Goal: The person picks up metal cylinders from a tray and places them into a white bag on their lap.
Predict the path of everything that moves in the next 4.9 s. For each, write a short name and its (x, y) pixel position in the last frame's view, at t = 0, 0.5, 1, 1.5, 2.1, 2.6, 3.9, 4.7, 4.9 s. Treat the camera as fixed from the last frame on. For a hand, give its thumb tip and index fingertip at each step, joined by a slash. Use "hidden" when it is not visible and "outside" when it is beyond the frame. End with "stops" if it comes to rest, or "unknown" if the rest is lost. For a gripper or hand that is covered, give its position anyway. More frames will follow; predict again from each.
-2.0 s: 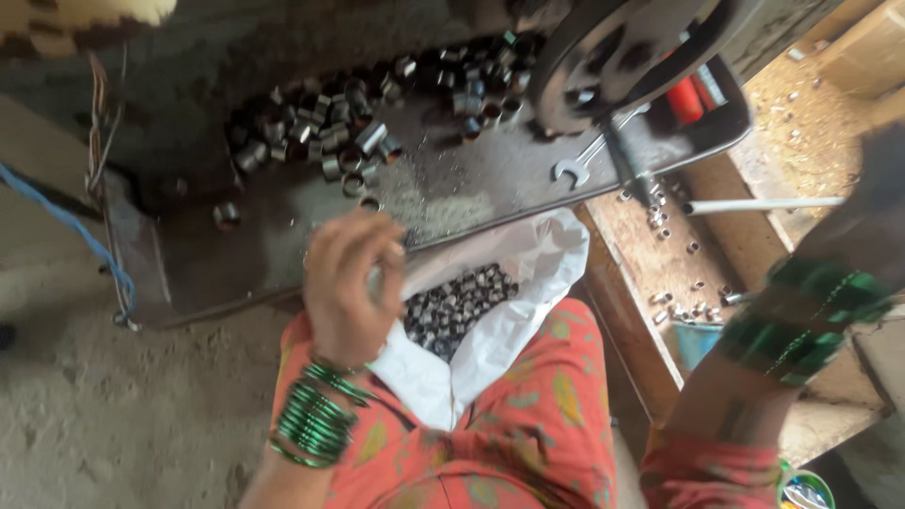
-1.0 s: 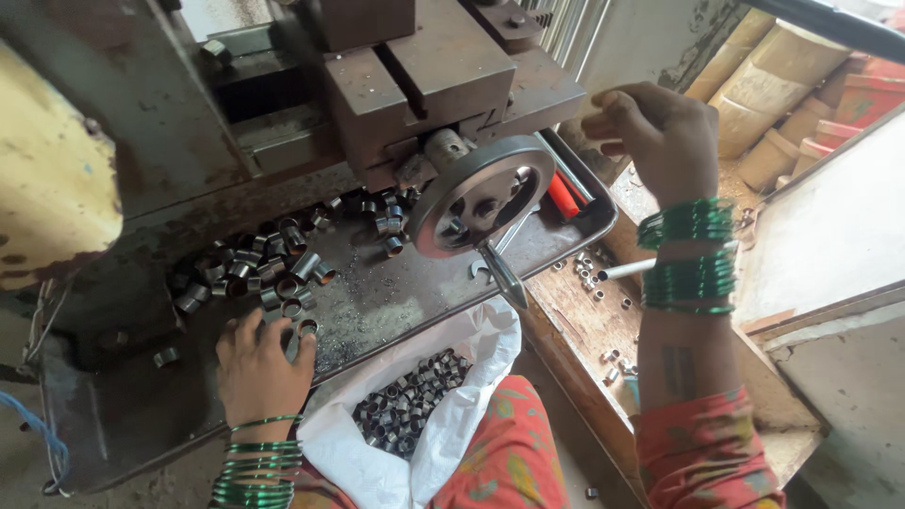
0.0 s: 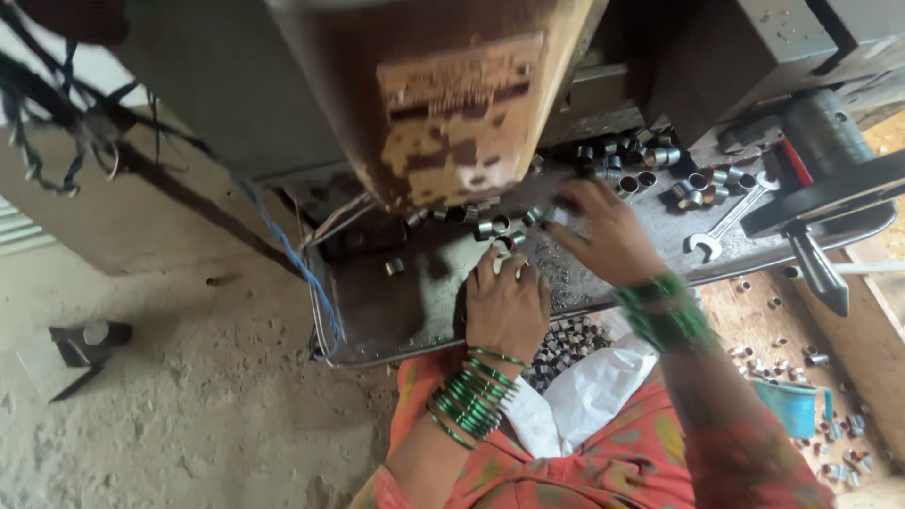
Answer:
pile of metal cylinders: (495, 219) (495, 219) (495, 219) (500, 221) (496, 254) (514, 238) (524, 276) (532, 275) (534, 276)
left hand: (543, 284)/(528, 275) (543, 300)/(535, 287) (460, 307)/(422, 266) (483, 189)/(448, 161) (454, 171)/(430, 158) (452, 153)/(439, 143) (454, 179)/(433, 163) (450, 175)/(433, 160) (441, 167)/(422, 152)
right hand: (557, 233)/(566, 193) (849, 275)/(839, 274) (595, 230)/(604, 199) (584, 166)/(603, 172) (609, 163)/(619, 159) (584, 153)/(588, 139) (573, 150)/(576, 141) (582, 155)/(586, 148) (612, 128)/(619, 118)

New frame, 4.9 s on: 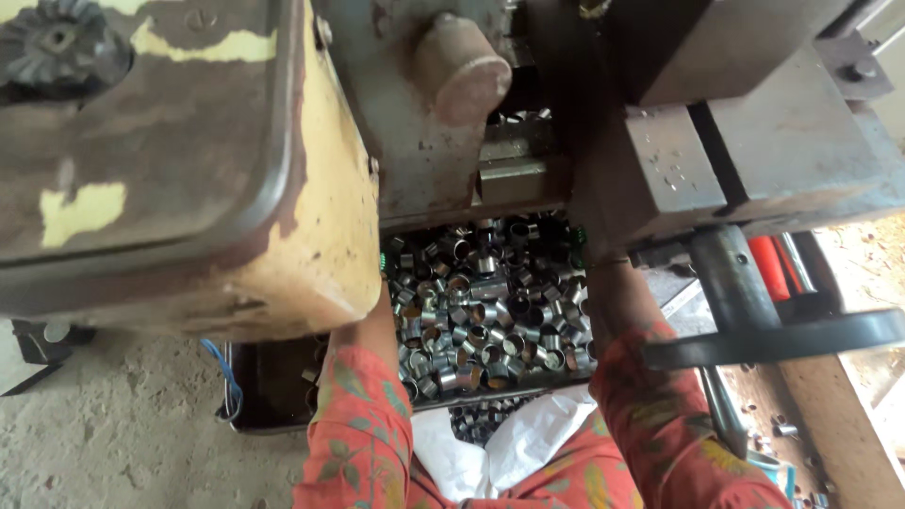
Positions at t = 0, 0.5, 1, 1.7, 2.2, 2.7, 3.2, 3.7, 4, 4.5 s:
pile of metal cylinders: (484, 308) (480, 304) (480, 324) (502, 322) (510, 340) (498, 405) stops
handful of metal cylinders: hidden hidden hidden hidden hidden hidden hidden (382, 328) (360, 330) (455, 400)
handful of metal cylinders: hidden hidden hidden hidden hidden hidden hidden hidden (608, 291) (614, 417)
left hand: (396, 188)/(379, 170) (432, 193)/(418, 174) (449, 242)/(451, 220) (470, 263)/(452, 219) (485, 272)/(459, 244) (468, 384)/(452, 347) (412, 378)/(341, 318) (391, 323)/(387, 304) (342, 305)/(361, 300) (423, 409)/(435, 364)
right hand: (587, 158)/(597, 147) (546, 183)/(551, 166) (524, 284)/(528, 254) (774, 445)/(776, 422) (577, 420)/(575, 392) (516, 421)/(515, 387) (680, 413)/(687, 402) (575, 333)/(623, 265) (589, 319)/(605, 266) (651, 389)/(606, 384)

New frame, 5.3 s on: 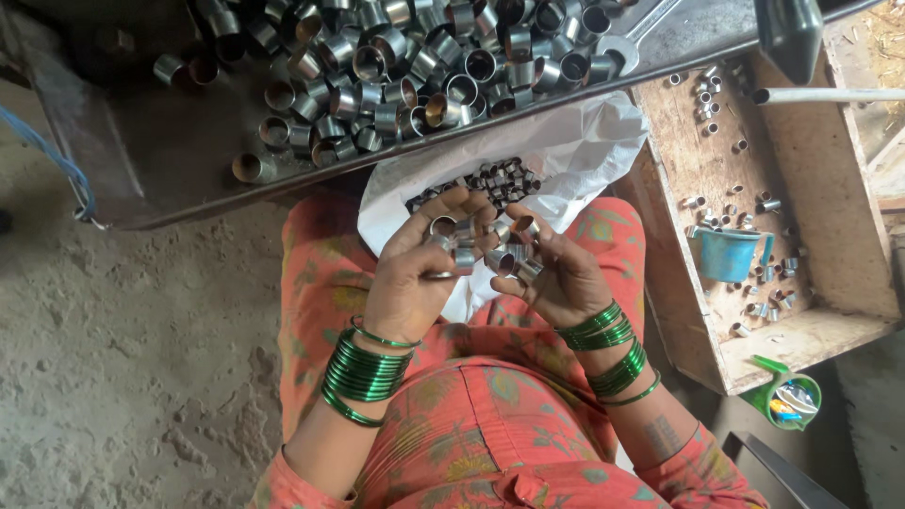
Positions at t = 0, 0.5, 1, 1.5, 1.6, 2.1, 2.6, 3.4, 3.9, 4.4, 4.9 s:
handful of metal cylinders: (455, 243) (432, 224) (452, 234) (450, 230) hidden hidden hidden hidden hidden hidden hidden
handful of metal cylinders: (515, 247) (503, 227) hidden hidden hidden hidden hidden hidden hidden hidden hidden
handful of metal cylinders: hidden hidden hidden hidden hidden (329, 47) (337, 38) (447, 251) (450, 241) (420, 243) (444, 250)
handful of metal cylinders: hidden hidden hidden hidden hidden (533, 8) (537, 12) (536, 252) (537, 267) (523, 246) (524, 205)
left hand: (449, 264)/(465, 199) (429, 233)/(432, 186) (427, 241)/(460, 184) (474, 226)/(464, 191) (482, 230)/(485, 199) (444, 122)/(340, 29) (368, 63)/(349, 24) (418, 202)/(455, 161) (426, 203)/(453, 172) (390, 215)/(421, 189) (417, 222)/(450, 198)
right hand: (549, 234)/(513, 210) (524, 216)/(502, 194) (538, 204)/(530, 190) (558, 103)/outside (512, 102)/outside (468, 104)/outside (518, 42)/outside (564, 206)/(512, 193) (554, 222)/(503, 214) (547, 208)/(505, 197) (544, 201)/(514, 185)

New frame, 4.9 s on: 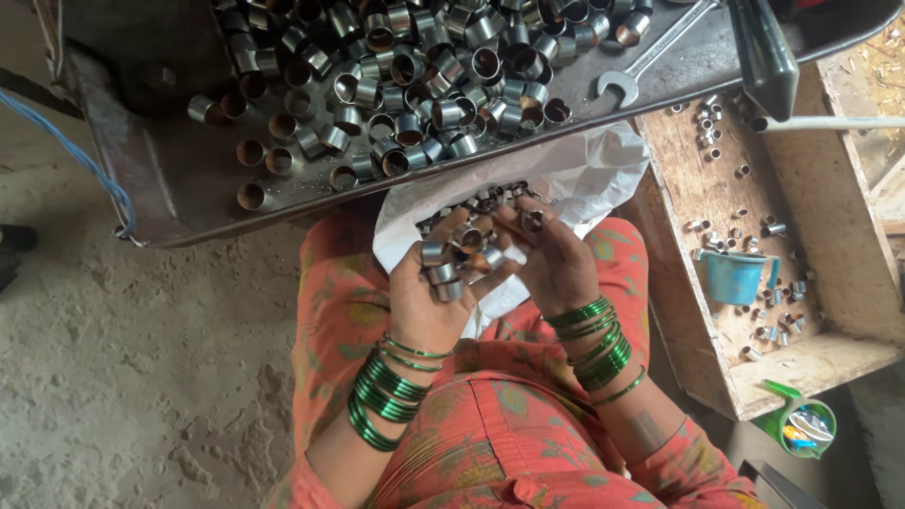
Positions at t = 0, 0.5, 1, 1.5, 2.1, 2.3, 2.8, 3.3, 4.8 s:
handful of metal cylinders: (452, 262) (479, 248) hidden hidden hidden hidden hidden hidden hidden
handful of metal cylinders: (529, 221) (555, 222) (501, 253) hidden hidden hidden hidden hidden hidden
handful of metal cylinders: hidden hidden hidden (295, 98) (310, 73) (355, 91) (458, 231) hidden hidden
handful of metal cylinders: hidden hidden hidden (552, 46) (567, 36) (573, 54) (534, 210) stops
left hand: (427, 235)/(459, 213) (460, 231)/(492, 207) (481, 262)/(485, 220) (354, 148)/(288, 85) (273, 60)/(310, 55) (297, 78)/(358, 69) (435, 220)/(467, 214) (477, 160)/(460, 109) (521, 225)/(534, 191)
right hand: (549, 217)/(520, 201) (562, 224)/(548, 206) (518, 256)/(504, 235) (523, 85)/(544, 43) (544, 41)/(558, 7) (597, 32)/(584, 19) (570, 183)/(532, 180) (572, 180)/(544, 190) (533, 190)/(504, 182)

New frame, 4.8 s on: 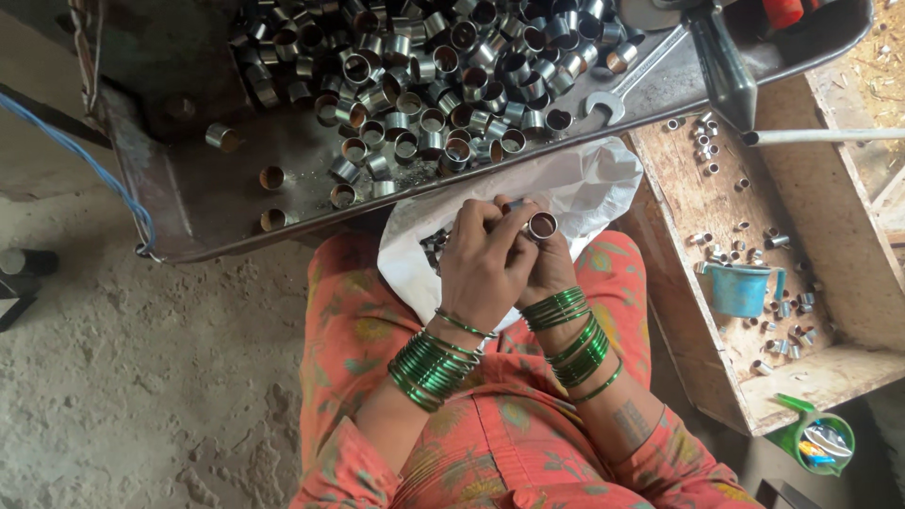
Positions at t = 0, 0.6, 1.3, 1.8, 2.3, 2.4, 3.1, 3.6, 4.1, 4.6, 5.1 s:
handful of metal cylinders: (537, 225) (505, 236) hidden hidden hidden hidden hidden hidden hidden hidden hidden
handful of metal cylinders: (506, 212) (441, 245) (480, 238) (491, 249) (474, 253) (471, 245) (489, 240) (478, 243) hidden hidden hidden
handful of metal cylinders: hidden hidden hidden (487, 88) (515, 139) (519, 190) (541, 246) hidden hidden hidden hidden
handful of metal cylinders: hidden hidden hidden hidden hidden hidden hidden hidden hidden (413, 115) (379, 84)
handful of metal cylinders: hidden hidden hidden hidden hidden hidden hidden hidden hidden (506, 77) (528, 64)
left hand: (520, 239)/(530, 207) (393, 207)/(436, 220) (462, 233)/(484, 220) (495, 249)/(503, 237) (448, 223)/(484, 219) (446, 215)/(485, 209) (504, 246)/(513, 212) (474, 248)/(481, 226) (468, 151)/(421, 106) (431, 159)/(414, 92) (388, 77)/(375, 44)
right hand: (533, 209)/(505, 201) (560, 195)/(498, 196) (436, 161)/(478, 33) (437, 150)/(474, 70) (525, 156)/(522, 127) (512, 205)/(507, 174) (527, 238)/(514, 225) (587, 87)/(590, 65) (484, 139)/(510, 56) (468, 128)/(500, 57) (538, 54)/(525, 26)

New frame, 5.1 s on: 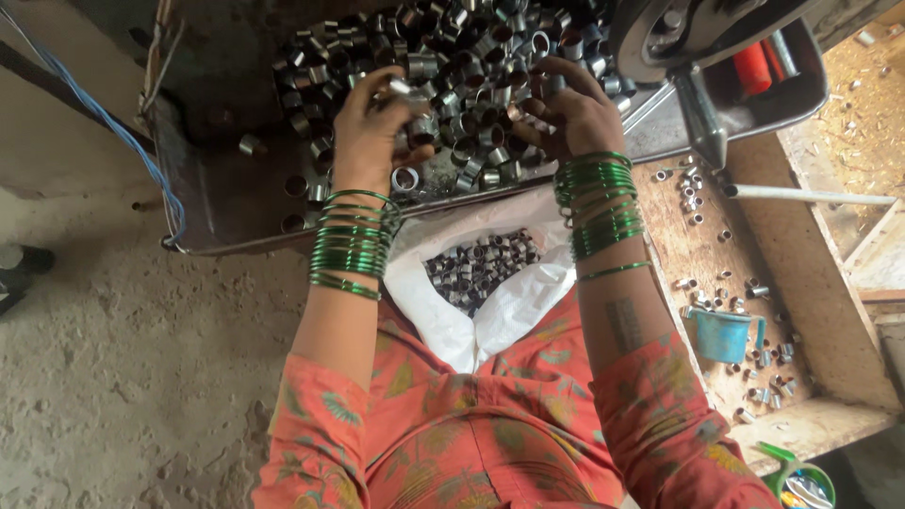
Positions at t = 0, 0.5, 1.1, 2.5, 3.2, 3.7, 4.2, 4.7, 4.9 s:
handful of metal cylinders: (406, 110) (471, 193) (491, 252) (465, 261) (470, 261) (499, 268) hidden hidden hidden
handful of metal cylinders: (540, 102) (557, 170) (573, 224) hidden hidden hidden hidden hidden hidden
handful of metal cylinders: hidden hidden hidden (519, 121) (533, 249) (534, 236) (522, 252) (570, 239) (562, 241)
left hand: (415, 105)/(404, 75) (426, 177)/(470, 161) (461, 239)/(496, 226) (456, 255)/(468, 245) (456, 245)/(486, 231) (496, 262)/(509, 241) (504, 283)/(499, 256) (426, 196)/(398, 153) (394, 191)/(368, 129)
right hand: (550, 94)/(539, 69) (578, 152)/(568, 145) (585, 191)/(575, 193) (487, 148)/(509, 108) (521, 220)/(507, 212) (532, 210)/(534, 211) (526, 222)/(510, 239) (599, 198)/(549, 220) (586, 197)/(543, 220)

